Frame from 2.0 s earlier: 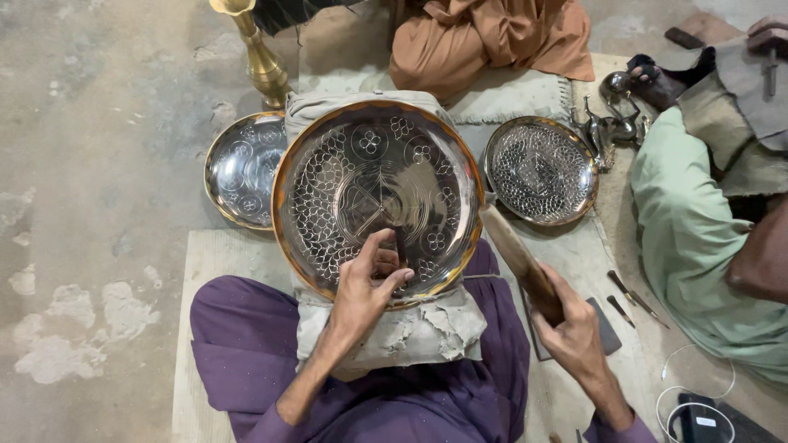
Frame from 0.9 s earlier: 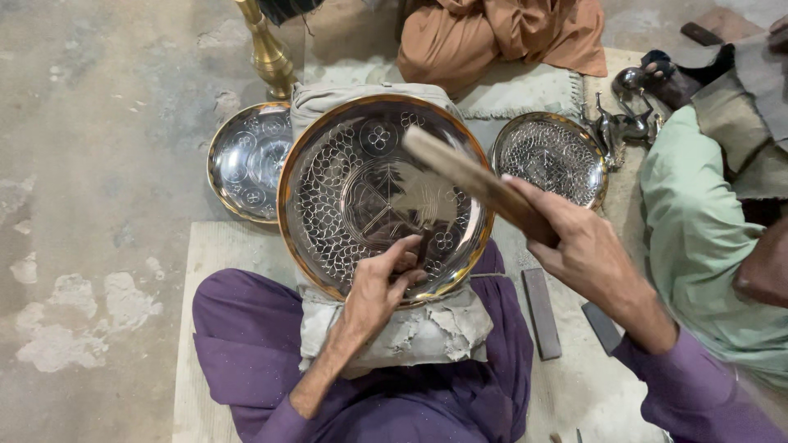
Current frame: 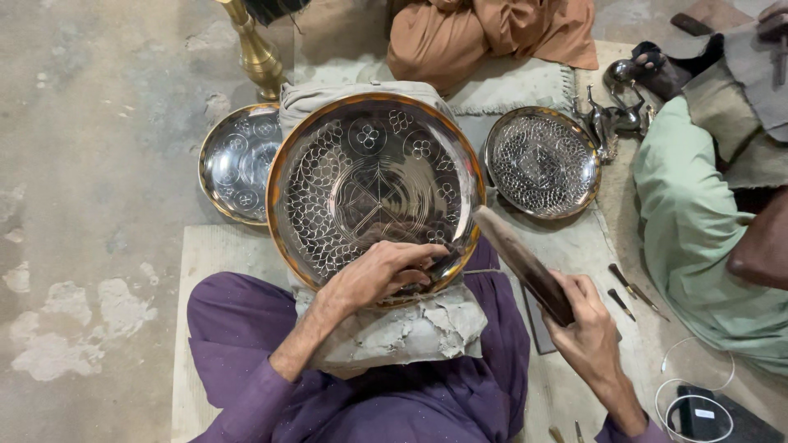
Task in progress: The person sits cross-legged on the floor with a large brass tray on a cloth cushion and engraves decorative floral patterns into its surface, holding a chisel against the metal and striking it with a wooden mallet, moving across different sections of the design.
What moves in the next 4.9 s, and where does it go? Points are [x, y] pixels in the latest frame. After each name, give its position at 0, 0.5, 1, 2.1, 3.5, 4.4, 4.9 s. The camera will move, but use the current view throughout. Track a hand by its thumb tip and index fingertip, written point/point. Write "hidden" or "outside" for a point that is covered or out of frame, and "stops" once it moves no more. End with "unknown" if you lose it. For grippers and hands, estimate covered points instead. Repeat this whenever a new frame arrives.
wooden mallet stick: [524, 266] [513, 284] [520, 296] [517, 285] [504, 226] [441, 172] [475, 173]
small metal chisel: [437, 260] [442, 268] [445, 277] [445, 271] [394, 239] [407, 242] [418, 242]
left hand: [427, 284]/[446, 249] [430, 286]/[453, 260] [428, 290]/[456, 269] [429, 286]/[455, 261] [408, 261]/[392, 230] [412, 266]/[400, 229] [415, 266]/[413, 230]
right hand: [543, 308]/[551, 268] [544, 313]/[542, 286] [541, 332]/[546, 302] [537, 315]/[545, 290] [534, 273]/[533, 222] [506, 217]/[469, 156] [516, 232]/[497, 168]

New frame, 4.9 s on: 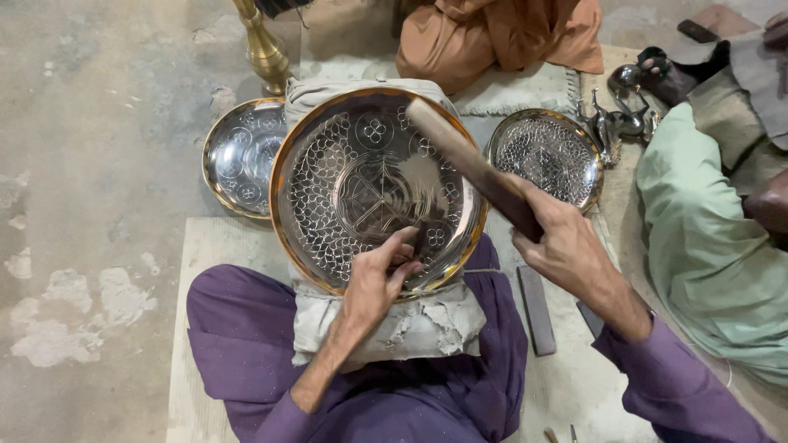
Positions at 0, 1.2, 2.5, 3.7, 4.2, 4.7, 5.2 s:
wooden mallet stick: [478, 172] [502, 279] [504, 250] [440, 206] [410, 188] [458, 176] [528, 229]
small metal chisel: [419, 240] [452, 263] [445, 249] [394, 240] [395, 235] [422, 238] [446, 249]
left hand: [415, 264]/[414, 228] [430, 275]/[460, 251] [425, 267]/[445, 237] [408, 255]/[391, 228] [410, 256]/[392, 229] [417, 257]/[418, 223] [425, 268]/[445, 236]
right hand: [517, 232]/[499, 168] [521, 335]/[529, 295] [542, 298]/[539, 257] [507, 224]/[463, 183] [473, 208]/[432, 162] [514, 238]/[494, 170] [538, 284]/[548, 228]

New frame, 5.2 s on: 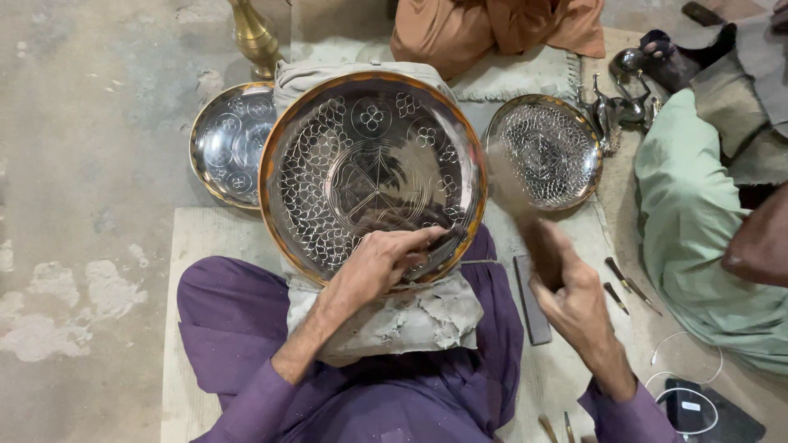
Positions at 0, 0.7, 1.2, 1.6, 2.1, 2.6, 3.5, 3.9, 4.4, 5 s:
wooden mallet stick: [527, 219] [559, 256] [513, 249] [487, 197] [453, 190] [449, 184] [476, 187] [462, 166] [480, 167] [529, 193]
small metal chisel: [443, 240] [445, 255] [404, 227] [380, 237] [378, 241] [377, 241] [381, 242] [391, 229] [403, 226] [431, 240]
left hand: [421, 259]/[441, 226] [422, 269]/[449, 241] [404, 249]/[405, 208] [399, 256]/[378, 230] [399, 258]/[381, 239] [401, 258]/[379, 241] [402, 254]/[382, 240] [406, 250]/[390, 225] [408, 254]/[397, 217] [418, 261]/[432, 225]
right hand: [536, 275]/[547, 218] [527, 289]/[543, 267] [538, 295]/[543, 254] [516, 244]/[519, 193] [482, 196]/[442, 165] [477, 184]/[438, 155] [488, 182]/[439, 167] [506, 183]/[472, 137] [537, 195]/[510, 144] [532, 251]/[549, 192]

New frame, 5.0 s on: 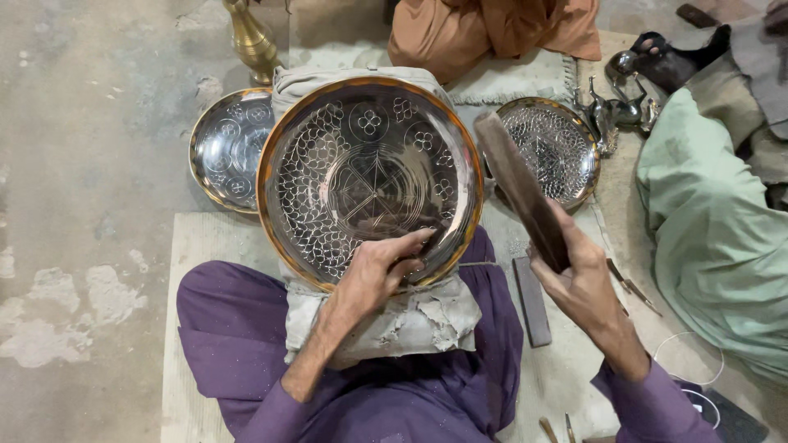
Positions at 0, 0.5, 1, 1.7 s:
wooden mallet stick: [526, 194] [549, 283] [558, 302] [512, 235]
small metal chisel: [430, 242] [444, 260] [420, 227] [441, 238]
left hand: [416, 263]/[430, 228] [419, 279]/[447, 247] [414, 251]/[418, 215] [419, 258]/[441, 225]
right hand: [530, 253]/[546, 194] [538, 298]/[562, 259] [474, 318]/[480, 313] [518, 287]/[532, 264]

